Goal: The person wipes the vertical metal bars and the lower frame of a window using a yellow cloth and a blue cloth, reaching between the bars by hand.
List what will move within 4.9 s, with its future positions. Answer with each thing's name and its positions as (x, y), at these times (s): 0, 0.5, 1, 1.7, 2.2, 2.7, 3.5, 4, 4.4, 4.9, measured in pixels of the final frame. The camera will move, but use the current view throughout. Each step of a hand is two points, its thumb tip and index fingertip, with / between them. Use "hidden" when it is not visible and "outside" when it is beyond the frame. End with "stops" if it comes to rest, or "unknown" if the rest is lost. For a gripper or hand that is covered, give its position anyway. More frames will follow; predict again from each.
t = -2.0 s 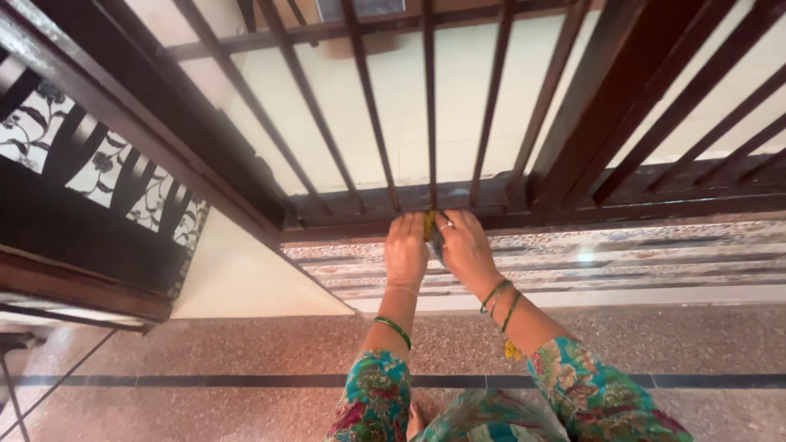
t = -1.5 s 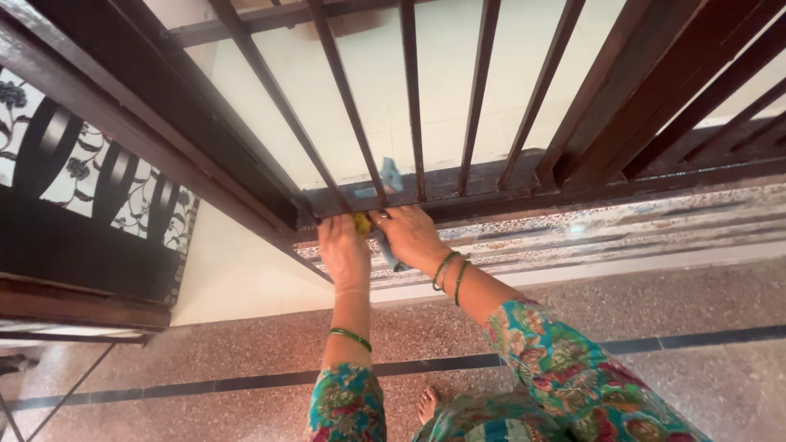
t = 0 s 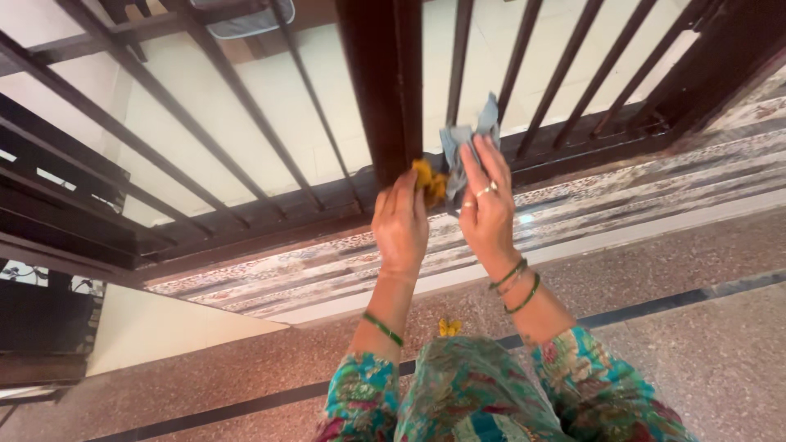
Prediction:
yellow cloth: (429, 180) (443, 179) (430, 178) (432, 183) (456, 194) (470, 151) (456, 186) (518, 168) (526, 139) (509, 171)
blue cloth: (467, 147) (472, 153) (494, 149) (470, 168) (564, 128) (509, 166) (616, 101) (572, 124) (539, 153) (652, 90)
left hand: (416, 191)/(414, 175) (441, 195)/(440, 179) (433, 195)/(430, 189) (441, 203)/(437, 203) (441, 202)/(439, 187) (459, 159)/(441, 141) (446, 192)/(433, 180) (501, 173)/(493, 155) (519, 148)/(498, 128) (497, 179)/(488, 155)
right hand: (476, 185)/(466, 148) (473, 190)/(463, 170) (514, 162)/(502, 132) (488, 192)/(476, 164) (578, 139)/(589, 99) (523, 160)/(535, 143) (633, 109)/(655, 69) (572, 133)/(582, 118) (542, 169)/(551, 155) (670, 109)/(688, 69)

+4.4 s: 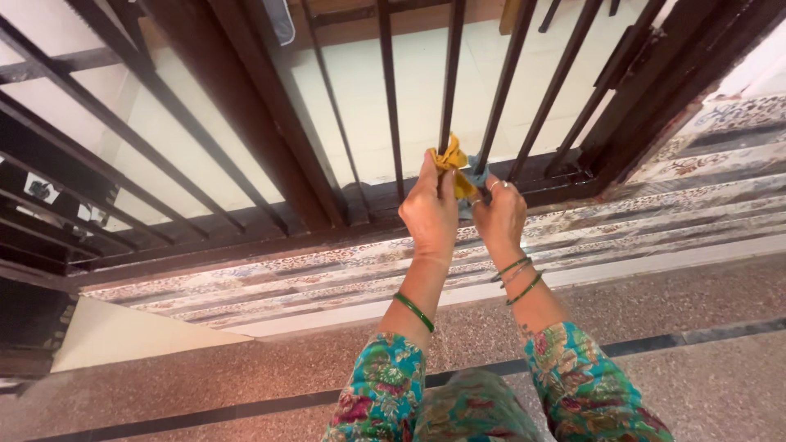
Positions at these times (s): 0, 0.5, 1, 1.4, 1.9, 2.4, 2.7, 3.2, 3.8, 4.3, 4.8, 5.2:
yellow cloth: (453, 163) (445, 193) (458, 204) (465, 187) (474, 192) (493, 146) (477, 178) (459, 193) (455, 201) (451, 201) (490, 189) (493, 191)
blue cloth: (475, 179) (555, 129) (503, 162) (496, 172) (582, 119) (540, 152) (522, 183) (611, 121) (550, 171) (532, 196) (540, 171) (542, 171)
left hand: (447, 172)/(429, 151) (434, 199)/(427, 177) (440, 207)/(433, 183) (452, 195)/(456, 171) (458, 193)/(460, 184) (479, 151)/(470, 135) (464, 180)/(460, 172) (439, 200)/(443, 186) (435, 206)/(437, 195) (432, 204)/(436, 190) (479, 200)/(477, 178) (482, 198)/(476, 178)
right hand: (477, 195)/(486, 182) (572, 147)/(582, 113) (514, 163)/(521, 146) (508, 186)/(508, 170) (591, 123)/(603, 96) (546, 154)/(548, 144) (532, 180)/(535, 172) (616, 116)/(622, 105) (562, 171)/(565, 160) (553, 200)/(554, 191) (539, 194)/(538, 169) (540, 195)/(540, 171)

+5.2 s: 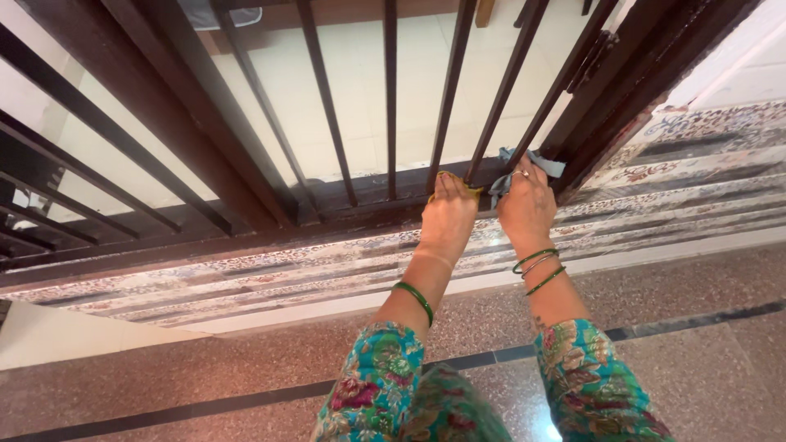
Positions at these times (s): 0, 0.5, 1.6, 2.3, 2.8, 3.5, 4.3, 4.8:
yellow cloth: (467, 189) (471, 194) (440, 190) (418, 204) (416, 190) (397, 199) (396, 216) (396, 223)
blue cloth: (516, 169) (511, 176) (487, 182) (485, 201) (471, 182) (452, 196) (459, 209) (432, 200)
left hand: (456, 197)/(450, 176) (460, 202)/(453, 180) (429, 206)/(420, 182) (412, 218)/(410, 199) (418, 205)/(410, 194) (389, 216)/(385, 195) (384, 235)/(380, 210) (386, 234)/(381, 211)
right hand: (513, 193)/(514, 169) (514, 197)/(515, 173) (500, 199)/(487, 180) (494, 216)/(481, 194) (485, 207)/(469, 183) (469, 218)/(452, 196) (478, 231)/(457, 213) (441, 232)/(431, 212)

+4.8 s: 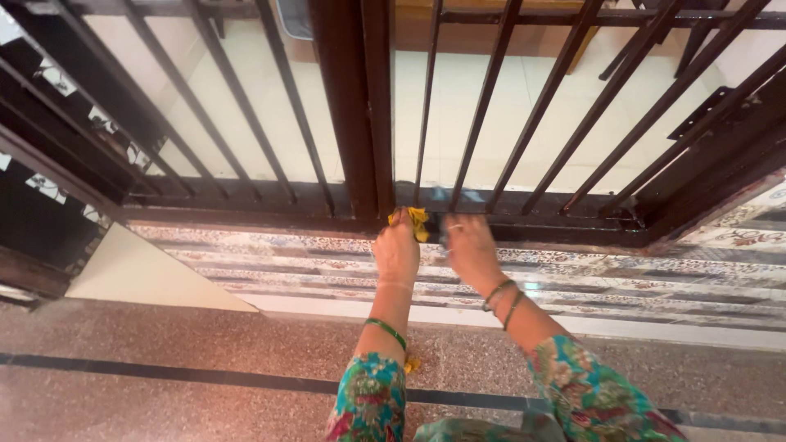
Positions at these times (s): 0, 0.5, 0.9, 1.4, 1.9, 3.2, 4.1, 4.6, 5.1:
yellow cloth: (414, 221) (395, 213) (379, 215) (391, 184) (406, 208) (438, 192) (443, 153) (454, 197) (464, 144)
blue cloth: (452, 209) (469, 210) (529, 211) (516, 217) (470, 115) (529, 130) (543, 149) (563, 151) (523, 198)
left hand: (403, 229)/(403, 208) (385, 225)/(386, 199) (371, 225)/(365, 215) (382, 198)/(383, 181) (394, 220)/(395, 203) (429, 195)/(427, 192) (439, 157)/(431, 155) (443, 202)/(438, 196) (453, 146)/(452, 132)
right hand: (454, 240)/(448, 219) (468, 223)/(471, 210) (528, 219)/(534, 205) (513, 247)/(502, 223) (480, 155)/(460, 122) (542, 151)/(530, 118) (548, 184)/(551, 150) (564, 186)/(573, 152) (526, 226)/(526, 204)

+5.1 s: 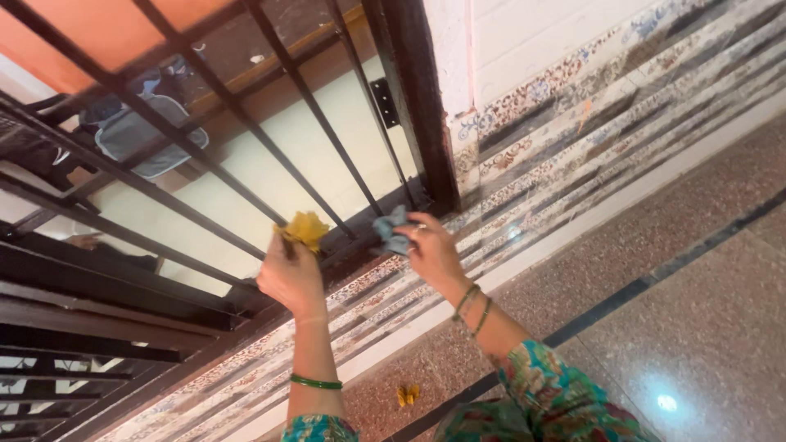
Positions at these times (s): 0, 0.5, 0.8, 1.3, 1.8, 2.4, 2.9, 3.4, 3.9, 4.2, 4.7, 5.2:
yellow cloth: (305, 231) (328, 264) (330, 256) (334, 225) (329, 261) (279, 234) (311, 269) (276, 234) (300, 256) (315, 229) (315, 240) (317, 252)
blue cloth: (393, 230) (383, 135) (394, 183) (382, 223) (335, 209) (350, 227) (303, 220) (340, 238) (378, 188) (359, 168) (353, 208) (407, 152)
left hand: (296, 239)/(287, 229) (314, 274)/(304, 255) (318, 268)/(296, 249) (319, 239)/(300, 217) (314, 272)/(298, 252) (269, 245)/(243, 221) (294, 275)/(293, 268) (265, 251)/(241, 230) (284, 264)/(272, 251) (296, 238)/(279, 219) (295, 251)/(288, 229) (298, 263)/(284, 236)
right hand: (411, 250)/(399, 232) (391, 176)/(386, 137) (403, 215)/(394, 184) (391, 233)/(386, 209) (342, 204)/(345, 194) (357, 239)/(357, 229) (305, 208)/(307, 197) (353, 238)/(352, 232) (399, 201)/(394, 169) (369, 167)/(370, 139) (368, 217)/(369, 204) (405, 172)/(417, 144)

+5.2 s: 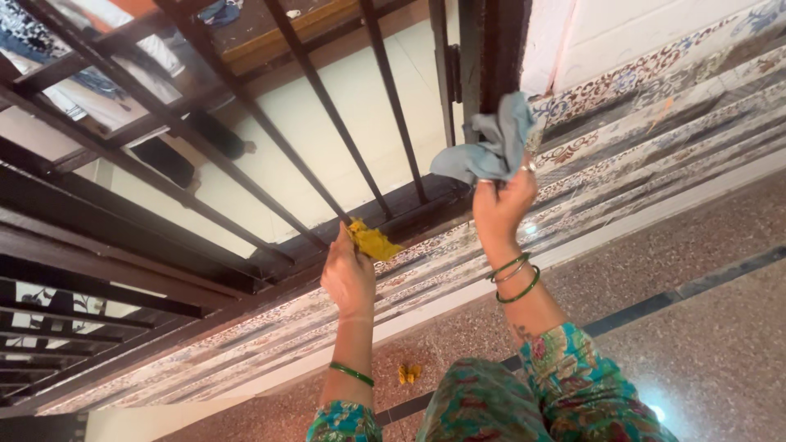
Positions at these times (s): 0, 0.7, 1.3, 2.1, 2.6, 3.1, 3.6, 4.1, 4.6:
yellow cloth: (373, 242) (310, 225) (314, 225) (339, 243) (282, 253) (276, 256) (252, 253) (275, 270) (297, 227)
blue cloth: (491, 147) (451, 188) (432, 156) (431, 192) (402, 198) (407, 236) (329, 202) (351, 238) (422, 168)
left hand: (352, 251)/(341, 221) (297, 228)/(288, 217) (306, 238)/(286, 224) (334, 241)/(314, 235) (276, 252)/(256, 246) (271, 251)/(267, 251) (246, 248)/(245, 248) (275, 267)/(267, 275) (290, 233)/(263, 219)
right hand: (485, 169)/(505, 140) (466, 208)/(470, 193) (436, 185)/(436, 154) (426, 208)/(430, 188) (407, 215)/(407, 189) (417, 261)/(415, 235) (333, 229)/(331, 194) (359, 260)/(353, 237) (423, 198)/(433, 163)

